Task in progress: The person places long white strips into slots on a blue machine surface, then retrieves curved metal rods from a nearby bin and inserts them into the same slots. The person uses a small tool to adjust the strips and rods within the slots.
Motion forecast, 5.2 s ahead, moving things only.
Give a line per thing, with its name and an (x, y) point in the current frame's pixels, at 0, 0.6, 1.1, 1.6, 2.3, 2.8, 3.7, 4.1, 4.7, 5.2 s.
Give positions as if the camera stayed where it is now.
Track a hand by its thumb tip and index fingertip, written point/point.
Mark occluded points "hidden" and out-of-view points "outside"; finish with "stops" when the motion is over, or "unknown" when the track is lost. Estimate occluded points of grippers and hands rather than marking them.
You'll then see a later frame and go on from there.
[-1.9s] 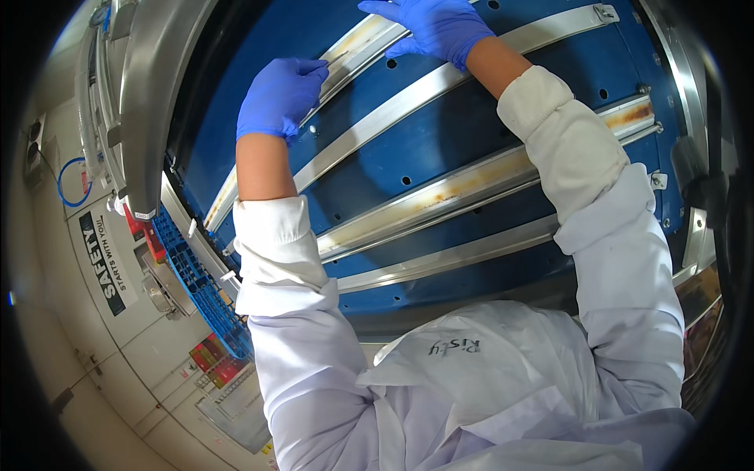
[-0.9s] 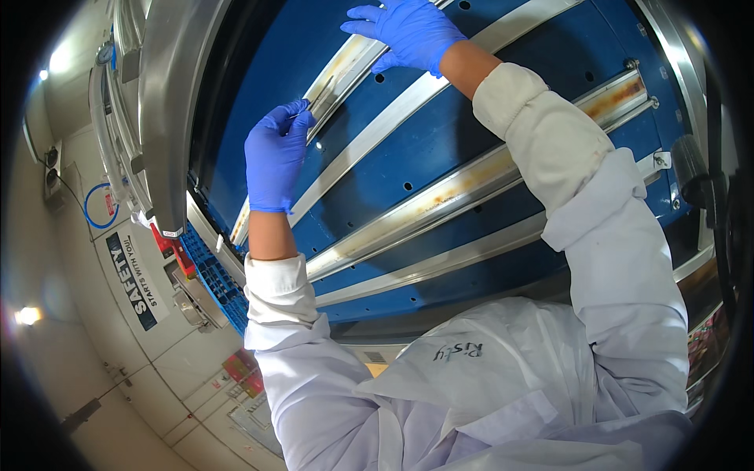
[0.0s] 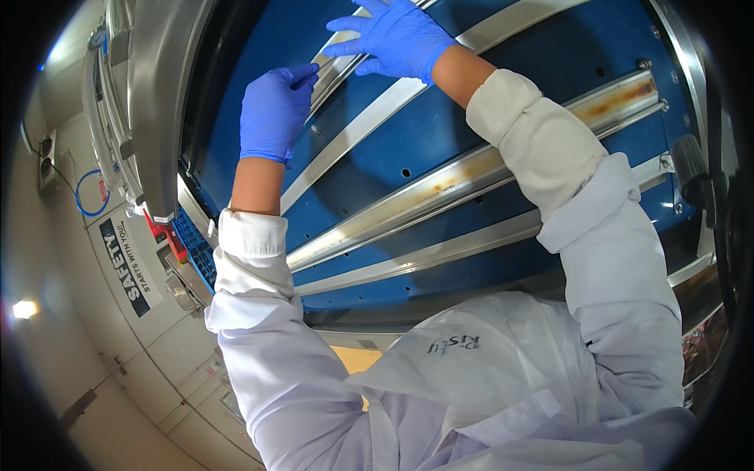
small metal scissors: (320, 68) (256, 211) (409, 298) (439, 317) (448, 251) (335, 72) (335, 66) (333, 64) (324, 65) (328, 68)
left hand: (313, 77)/(310, 71) (254, 231)/(249, 218) (405, 311)/(404, 298) (431, 329)/(434, 310) (444, 268)/(439, 248) (332, 84)/(327, 83) (328, 73)/(326, 70) (323, 72)/(320, 69) (317, 74)/(315, 72) (322, 75)/(318, 75)
right hand: (356, 67)/(333, 48) (355, 56)/(338, 23) (438, 303)/(422, 287) (523, 308)/(538, 298) (507, 81)/(483, 50) (393, 44)/(359, 20) (386, 47)/(354, 21) (386, 49)/(355, 19) (384, 55)/(349, 29) (379, 55)/(349, 30)

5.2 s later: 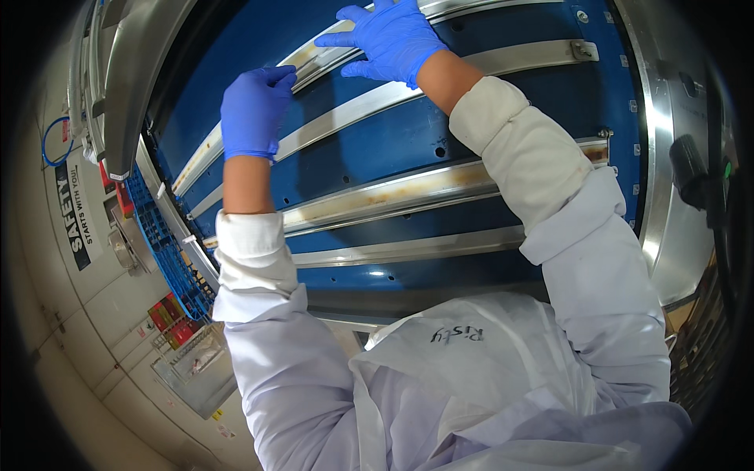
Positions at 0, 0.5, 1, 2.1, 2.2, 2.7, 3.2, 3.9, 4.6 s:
small metal scissors: (299, 68) (310, 60) (319, 57) (319, 51) (321, 54) (327, 47) (328, 55) (315, 55) (304, 62)
left hand: (292, 75)/(289, 72) (299, 70)/(294, 64) (308, 62)/(307, 59) (309, 60)/(306, 58) (307, 62)/(306, 59) (314, 56)/(313, 52) (322, 59)/(317, 57) (308, 61)/(301, 58) (298, 68)/(294, 64)
right hand: (349, 68)/(329, 36) (348, 62)/(330, 35) (379, 42)/(359, 2) (379, 35)/(350, 20) (374, 38)/(346, 22) (374, 35)/(345, 22) (378, 34)/(354, 11) (379, 36)/(355, 13) (411, 31)/outside

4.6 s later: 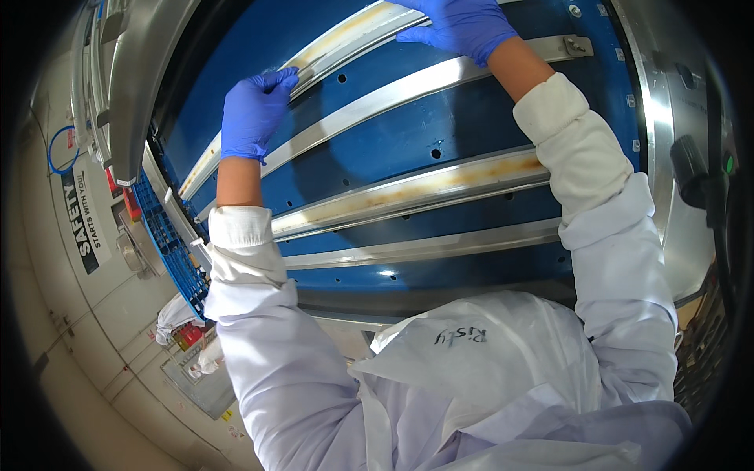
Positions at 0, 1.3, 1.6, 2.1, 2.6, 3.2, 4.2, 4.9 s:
small metal scissors: (300, 71) (328, 52) (334, 59) (314, 57) (331, 50) (336, 53) (351, 43) (366, 34)
left hand: (294, 77)/(291, 73) (322, 55)/(315, 51) (327, 66)/(320, 60) (306, 65)/(301, 60) (325, 53)/(316, 52) (331, 59)/(322, 59) (348, 48)/(339, 51) (357, 41)/(350, 40)
right hand: (403, 36)/outside (395, 37)/outside (397, 38)/outside (398, 38)/outside (396, 32)/outside (381, 32)/(355, 25) (394, 36)/(376, 18) (400, 32)/(392, 14)

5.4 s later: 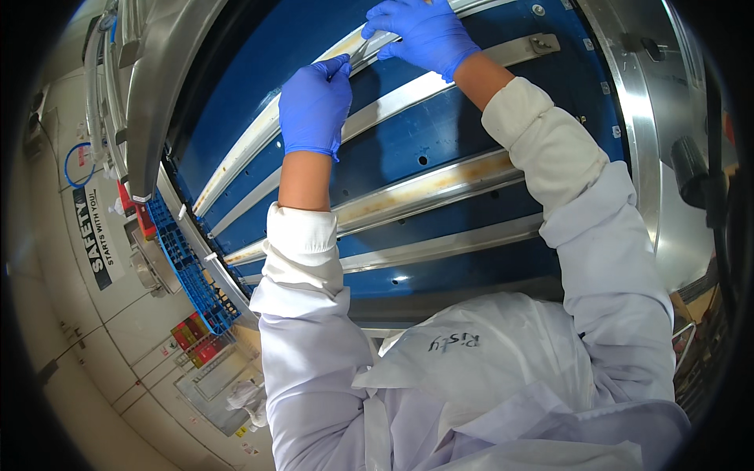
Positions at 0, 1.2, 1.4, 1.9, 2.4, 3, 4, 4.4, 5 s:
small metal scissors: (355, 55) (369, 46) (376, 39) (375, 39) (372, 41) (306, 91) (387, 31) (389, 28) (362, 49)
left hand: (348, 68)/(345, 67) (364, 56)/(354, 52) (373, 52)/(364, 47) (358, 52)/(359, 48) (364, 52)/(361, 49) (302, 100)/(298, 96) (371, 46)/(377, 37) (368, 38)/(375, 30) (353, 62)/(353, 51)
right hand: (384, 49)/(374, 33) (391, 46)/(385, 28) (395, 41)/(389, 24) (394, 42)/(386, 26) (399, 40)/(391, 23) (400, 41)/(393, 28) (440, 13)/(418, 2) (436, 10)/(416, 1) (423, 20)/(400, 15)

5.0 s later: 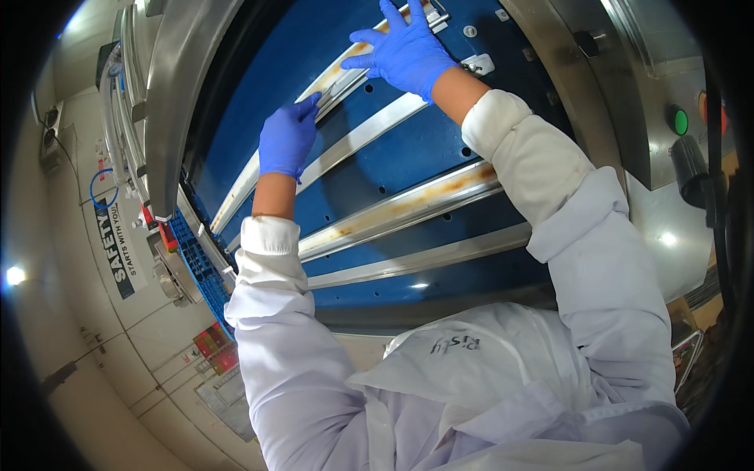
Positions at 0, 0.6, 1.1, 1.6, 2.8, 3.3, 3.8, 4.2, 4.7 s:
small metal scissors: (324, 93) (351, 69) (290, 122) (389, 160) (389, 37) (407, 21) (414, 15) (412, 16) (416, 10)
left hand: (316, 107)/(318, 95) (340, 85)/(343, 77) (284, 140)/(282, 124) (370, 199)/(355, 167) (332, 113)/(293, 101) stops
right hand: (367, 61)/(351, 57) (373, 66)/(351, 55) (367, 54)/(357, 36) (378, 157)/(367, 142) (405, 34)/(411, 34) (417, 21)/(418, 14) (423, 14)/(415, 9) (425, 15)/(423, 8) (441, 11)/(427, 9)

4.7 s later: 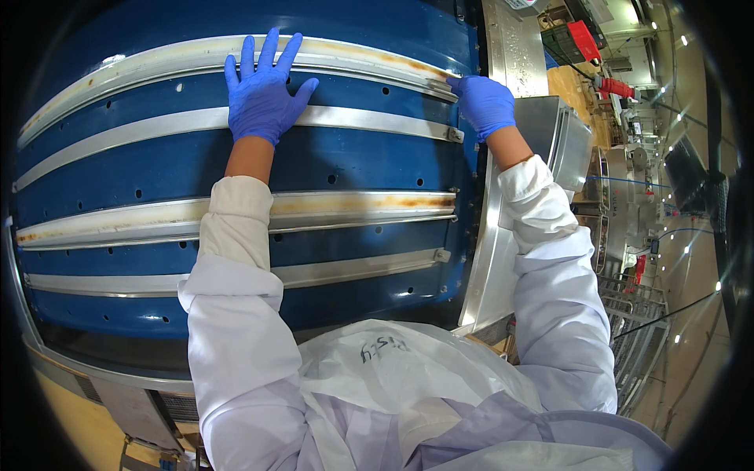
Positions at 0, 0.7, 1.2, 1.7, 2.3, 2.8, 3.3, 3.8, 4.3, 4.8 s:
small metal scissors: (444, 79) (447, 79) (445, 82) (451, 84) (458, 87) (460, 88) (465, 91) (456, 85) (461, 91) (464, 88)
right hand: (462, 95)/(448, 84) (460, 89)/(451, 80) (460, 89)/(454, 87) (464, 97)/(455, 86) (473, 99)/(460, 87) (471, 98)/(463, 88) (476, 97)/(468, 89) (469, 97)/(466, 92) (474, 98)/(468, 93) (470, 91)/(473, 94)

